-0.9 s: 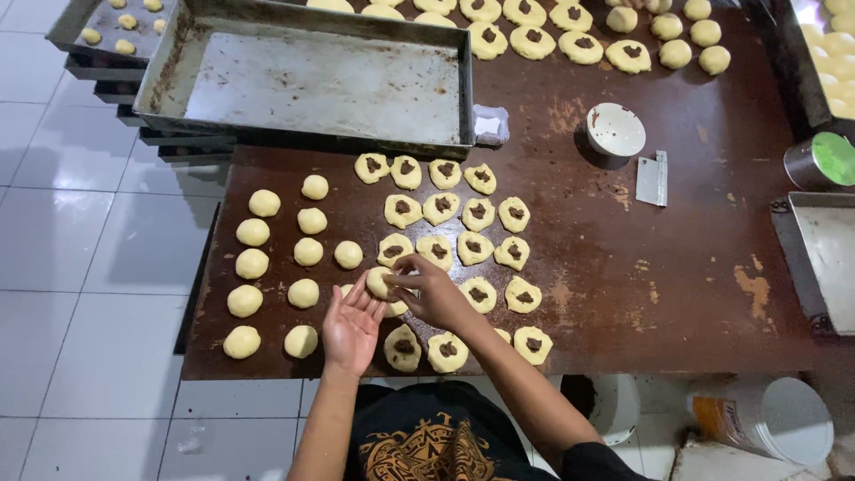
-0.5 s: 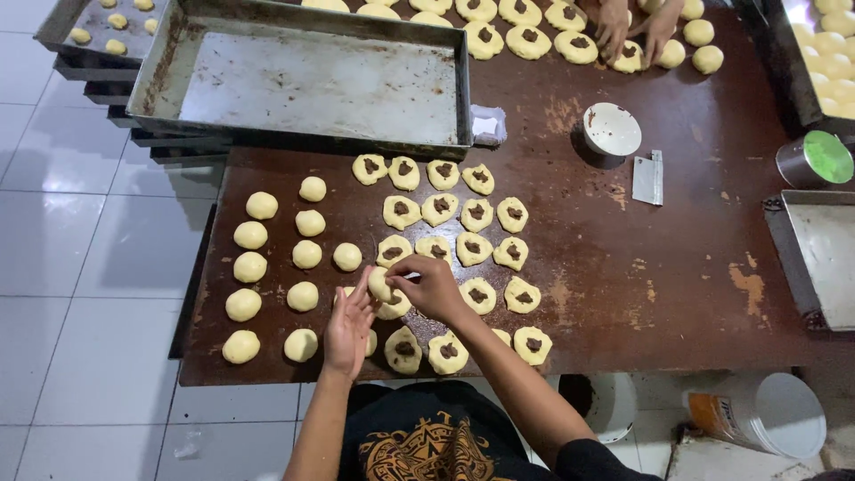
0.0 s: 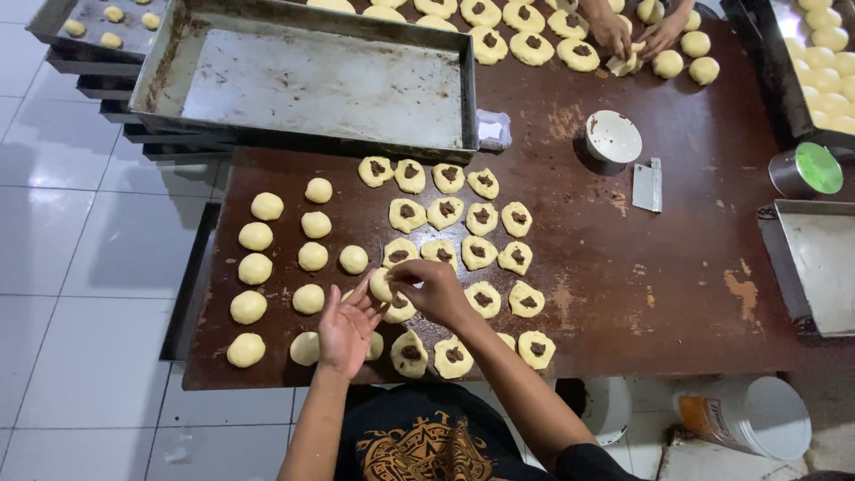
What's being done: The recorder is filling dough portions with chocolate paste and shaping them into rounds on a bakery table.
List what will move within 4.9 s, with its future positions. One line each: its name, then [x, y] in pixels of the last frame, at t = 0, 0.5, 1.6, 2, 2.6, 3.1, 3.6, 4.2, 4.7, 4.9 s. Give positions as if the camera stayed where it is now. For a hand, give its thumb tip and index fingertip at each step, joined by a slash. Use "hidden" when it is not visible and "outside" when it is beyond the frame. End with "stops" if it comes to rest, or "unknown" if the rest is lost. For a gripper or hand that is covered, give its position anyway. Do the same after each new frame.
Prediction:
round yellow dough ball: [382, 285] [374, 281] [366, 225] [365, 214] stops
dough portion with chocolate filling: [375, 170] [375, 170] [375, 170] [375, 170] [375, 170] [386, 178] [374, 193] [391, 265] [416, 273] [420, 270]
left hand: [334, 282]/[379, 270] [323, 280]/[372, 271] [328, 298]/[330, 280] [290, 309]/[298, 299] [284, 313]/[296, 308] [269, 336]/[282, 329] [298, 326]/[311, 320] [395, 289]/[376, 258] [397, 275]/[399, 258] [387, 271]/[398, 256]
right hand: [393, 286]/[390, 274] [392, 291]/[385, 285] [359, 234]/[367, 215] [366, 226]/[373, 205] [356, 244]/[360, 210] [387, 172]/[400, 169] [379, 199]/[387, 187] [397, 276]/[399, 265] [425, 268]/[420, 251] [431, 295]/[432, 274]

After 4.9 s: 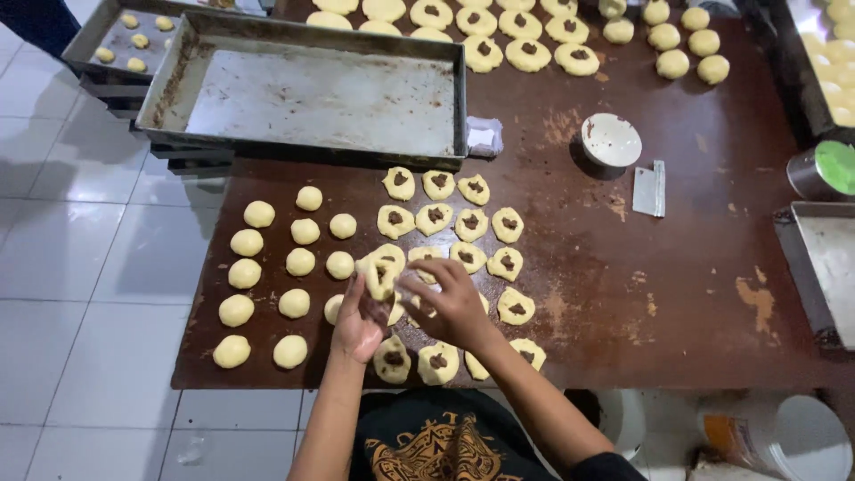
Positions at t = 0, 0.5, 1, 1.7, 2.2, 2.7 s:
dough portion with chocolate filling: [379, 277] [403, 287] [372, 301] [351, 292] [332, 288] [328, 286]
left hand: [360, 276]/[374, 261] [382, 290]/[402, 267] [343, 284]/[376, 276] [332, 288]/[360, 277] [317, 283]/[340, 269] [313, 284]/[332, 262]
right hand: [401, 300]/[399, 279] [410, 283]/[415, 272] [388, 311]/[382, 297] [364, 299]/[362, 278] [349, 302]/[346, 286] [345, 298]/[339, 283]

